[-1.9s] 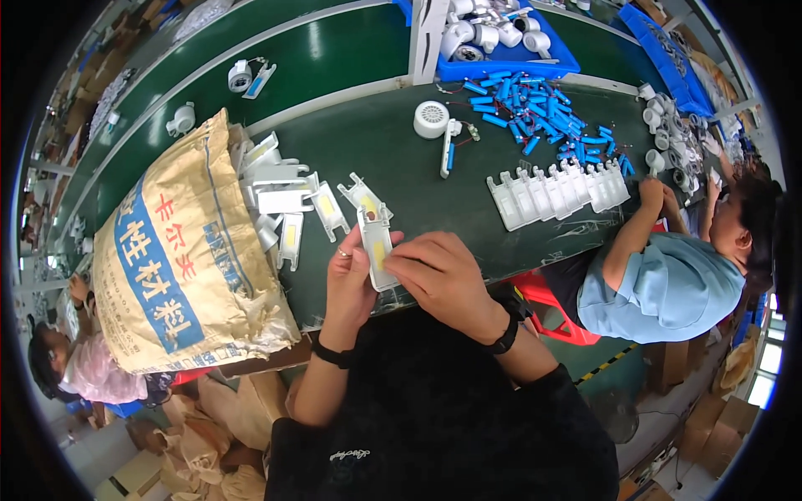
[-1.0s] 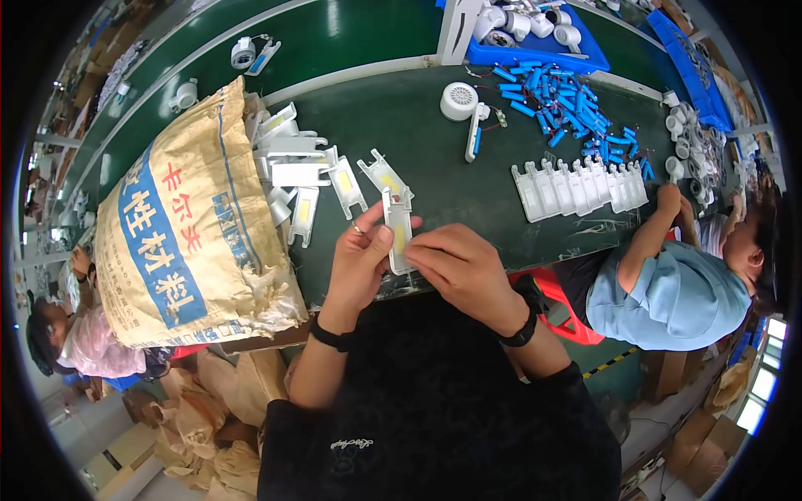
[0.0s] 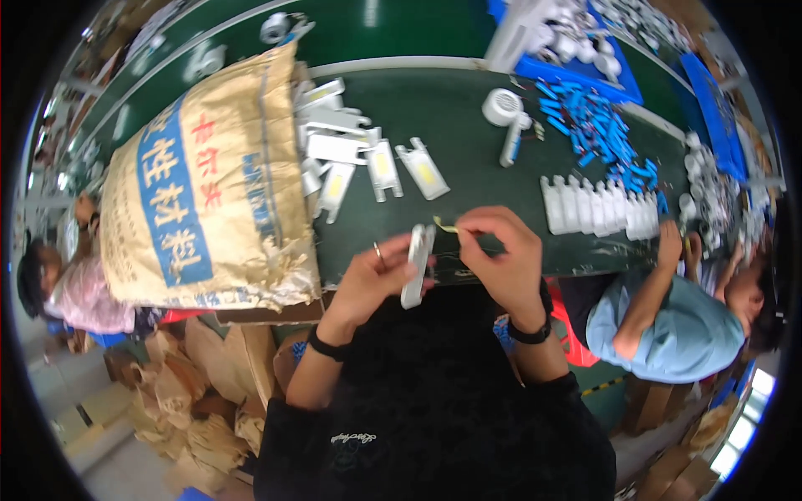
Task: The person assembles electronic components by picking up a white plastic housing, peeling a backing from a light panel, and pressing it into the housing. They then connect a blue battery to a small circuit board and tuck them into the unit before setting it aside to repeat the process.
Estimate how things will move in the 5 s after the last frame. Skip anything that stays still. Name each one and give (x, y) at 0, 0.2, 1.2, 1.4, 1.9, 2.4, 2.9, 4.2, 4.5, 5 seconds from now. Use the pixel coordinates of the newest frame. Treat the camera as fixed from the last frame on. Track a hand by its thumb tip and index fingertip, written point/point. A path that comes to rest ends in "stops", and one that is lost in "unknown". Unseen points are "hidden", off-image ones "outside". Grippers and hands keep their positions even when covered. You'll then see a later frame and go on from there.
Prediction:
white plastic housing: (417, 266) (317, 355) (299, 340) (392, 251) (470, 195) (438, 96) (441, 98) (454, 108) (454, 107) (486, 111)
yellow backing strip: (445, 225) (314, 333) hidden hidden hidden hidden hidden hidden hidden hidden
blue battery with wire: hidden hidden hidden hidden hidden (483, 109) (479, 107) (464, 108) (459, 108) (495, 115)
left hand: (413, 267)/(419, 237) (330, 356)/(333, 337) (278, 344)/(275, 292) (363, 244)/(364, 211) (435, 192)/(438, 170) (391, 91)/(408, 78) (411, 103)/(420, 85) (430, 128)/(428, 95) (432, 131)/(430, 98) (432, 141)/(423, 91)
right hand: (462, 235)/(463, 228) (334, 333)/(329, 326) (379, 335)/(369, 333) (546, 170)/(543, 159) (559, 137)/(559, 133) (446, 125)/(444, 99) (469, 120)/(463, 100) (456, 138)/(456, 123) (452, 140)/(453, 126) (456, 140)/(461, 125)

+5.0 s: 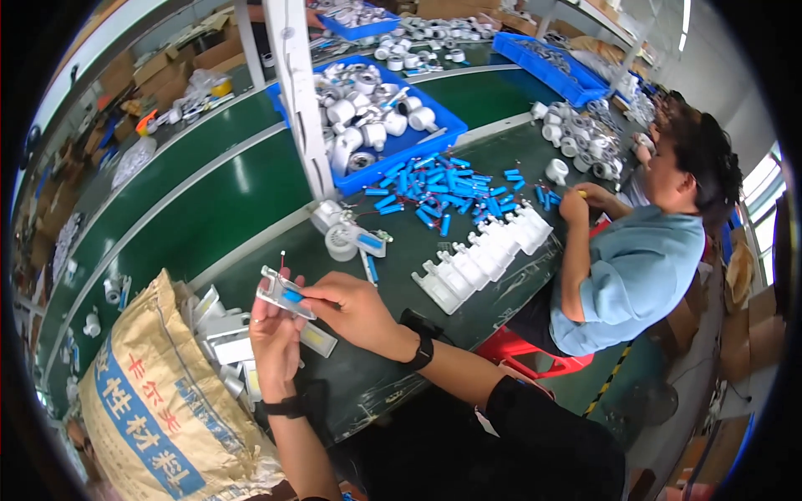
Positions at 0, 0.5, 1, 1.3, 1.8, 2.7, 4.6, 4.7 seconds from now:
white plastic housing: (287, 294) (513, 155) (487, 158) stops
blue battery with wire: (292, 296) (515, 157) (491, 159) stops
white plastic housing: (316, 338) (316, 338) (316, 338) (310, 331) (297, 314) (306, 318) (285, 417) (282, 392)
yellow backing strip: (316, 338) (316, 338) (316, 338) (314, 332) (304, 318) (310, 322) hidden hidden
left hand: (290, 318)/(266, 275) (255, 305)/(261, 273) (286, 309)/(271, 293) (299, 323)/(285, 306) (293, 307)/(288, 275) (300, 308)/(307, 283) (250, 417)/(235, 375) (243, 393)/(235, 350)
right hand: (307, 306)/(304, 292) (518, 162)/(521, 162) (490, 138)/(496, 134) (326, 351)/(325, 318) (328, 334)/(322, 303) (331, 335)/(323, 330) (405, 415)/(386, 404) (409, 359)/(394, 344)

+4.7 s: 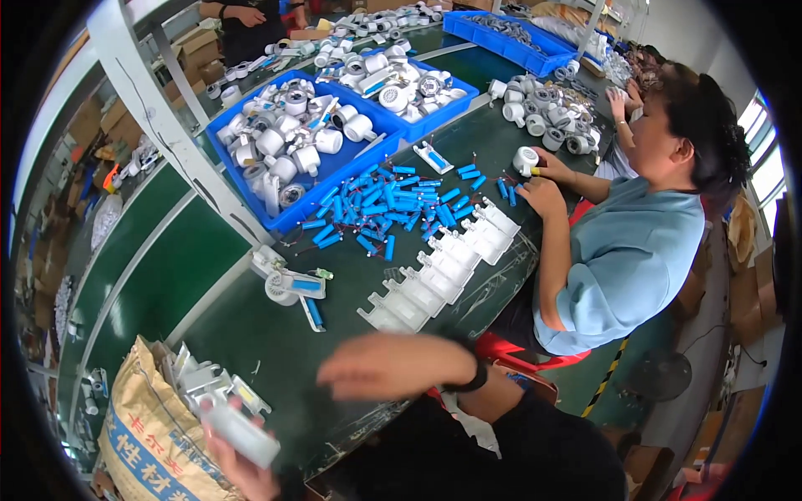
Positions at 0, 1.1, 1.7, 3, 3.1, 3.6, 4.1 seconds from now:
white plastic housing: (241, 433) (253, 335) (255, 328) (329, 170) (426, 126) (468, 145) hidden
blue battery with wire: hidden (254, 308) (264, 322) (346, 176) (432, 129) (472, 147) hidden
left hand: (214, 434)/(208, 395) (237, 340)/(235, 313) (245, 333)/(237, 308) (235, 352)/(220, 312) (237, 346)/(230, 311) (244, 344)/(244, 322) (242, 336)/(246, 318)
right hand: (357, 398)/(342, 384) (268, 313)/(257, 298) (277, 333)/(267, 316) (354, 201)/(358, 188) (430, 147)/(436, 138) (478, 151)/(479, 148) (402, 133)/(406, 122)

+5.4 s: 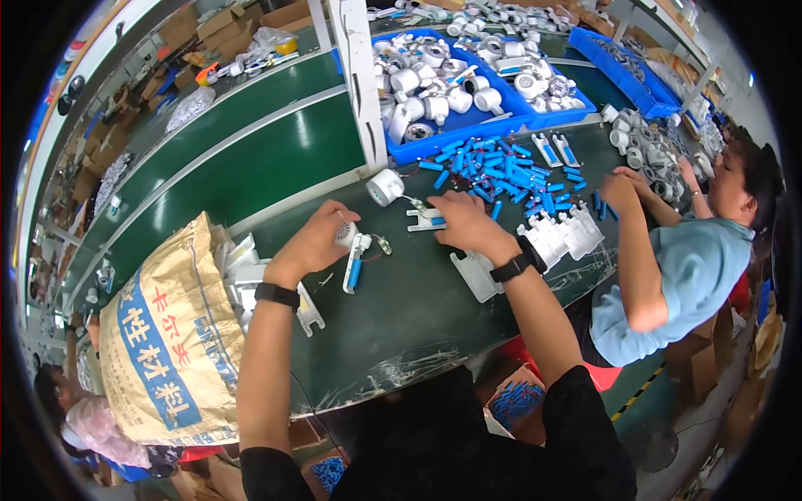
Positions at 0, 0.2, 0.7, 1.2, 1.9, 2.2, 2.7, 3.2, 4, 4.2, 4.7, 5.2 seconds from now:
white mini fan assembly with battery: (351, 244) (346, 256) (334, 243) (341, 261) (320, 255) (321, 254) (317, 257) (312, 261) (239, 182) (194, 209) stops
white mini fan assembly with battery: (399, 197) (398, 198) (403, 200) (402, 201) (395, 201) (396, 201) (390, 203) (386, 204) (251, 152) (224, 182) stops
left hand: (344, 250)/(359, 220) (358, 251)/(373, 224) (370, 254)/(389, 243) (369, 257)/(375, 246) (363, 228)/(359, 219) (364, 226)/(358, 216) (364, 226)/(357, 216) (363, 227)/(358, 216) (243, 169)/(237, 167) (256, 208)/(253, 197) (245, 273)/(240, 263) (252, 239)/(255, 249)
right hand: (442, 230)/(434, 199) (422, 218)/(420, 188) (423, 213)/(433, 201) (430, 205)/(442, 196) (436, 199)/(447, 196) (437, 201)/(448, 197) (433, 204)/(444, 201) (432, 207)/(444, 202) (281, 163)/(282, 136) (300, 284)/(293, 243) (303, 288)/(297, 257) (324, 270)/(321, 241)

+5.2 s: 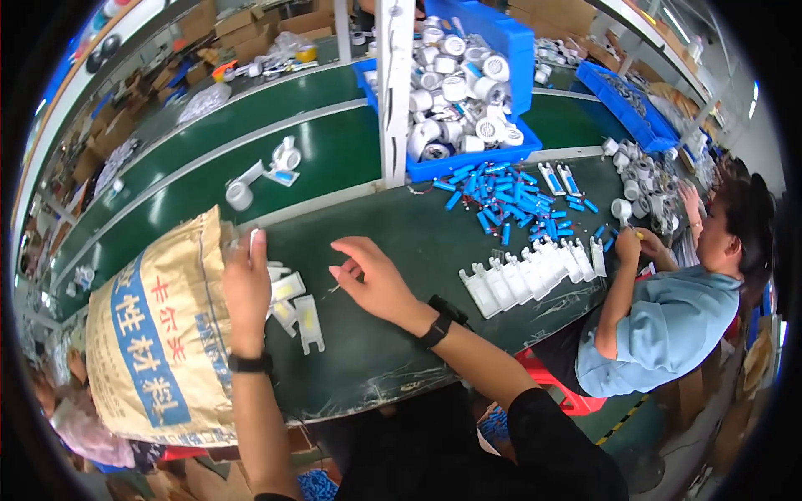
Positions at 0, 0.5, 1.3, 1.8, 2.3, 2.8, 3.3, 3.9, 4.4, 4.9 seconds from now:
white plastic housing: (251, 243) (322, 245) (324, 262) (331, 266) (344, 269) (446, 246) (455, 243) stops
yellow backing strip: hidden (326, 257) (335, 271) (341, 273) (350, 265) (353, 259) hidden hidden hidden hidden
white plastic housing: (287, 288) (287, 288) (287, 288) (287, 288) (287, 288) (287, 288) (283, 292) (353, 246) (333, 248) (343, 255)
yellow backing strip: (287, 289) (287, 289) (287, 289) (287, 289) (287, 289) (287, 289) (278, 296) (356, 249) (336, 255) (348, 262)
left hand: (262, 240)/(262, 251) (306, 256)/(314, 230) (325, 266)/(329, 244) (333, 270)/(334, 247) (333, 269)/(341, 248) (440, 240)/(433, 234) (274, 306)/(278, 280) (344, 269)/(318, 218) (323, 254)/(323, 223) (335, 260)/(337, 231)
right hand: (335, 277)/(334, 249) (337, 301)/(329, 274) (348, 288)/(340, 281) (352, 293)/(344, 286) (358, 267)/(360, 260) (368, 272)/(373, 264) (380, 258)/(372, 241) (373, 237)/(365, 249) (363, 265)/(361, 252) (360, 281)/(351, 273)

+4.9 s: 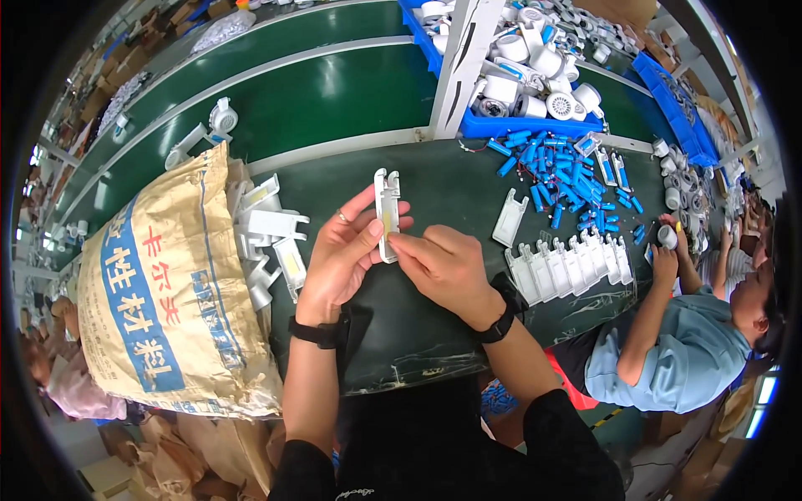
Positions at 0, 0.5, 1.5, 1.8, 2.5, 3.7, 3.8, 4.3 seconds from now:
white plastic housing: (388, 215) (395, 232) (318, 373) (425, 313) (495, 263) stops
yellow backing strip: (391, 223) (432, 194) hidden hidden hidden hidden hidden hidden
white plastic housing: (291, 266) (291, 266) (291, 266) (291, 266) (326, 282) (371, 337) (372, 337) (444, 320)
yellow backing strip: (291, 264) (291, 264) (291, 264) (291, 264) (328, 286) (374, 346) (374, 346) (499, 334)
left hand: (377, 220)/(381, 183) (383, 231)/(391, 196) (310, 369)/(311, 330) (416, 310)/(423, 278) (343, 294)/(315, 274) (356, 323)/(368, 289) (359, 325)/(368, 290) (434, 311)/(435, 292)
right hand: (403, 247)/(395, 239) (442, 206)/(442, 198) (447, 264)/(443, 288) (540, 243)/(529, 248) (472, 309)/(458, 304) (395, 359)/(384, 356) (393, 358)/(385, 357) (504, 324)/(504, 321)

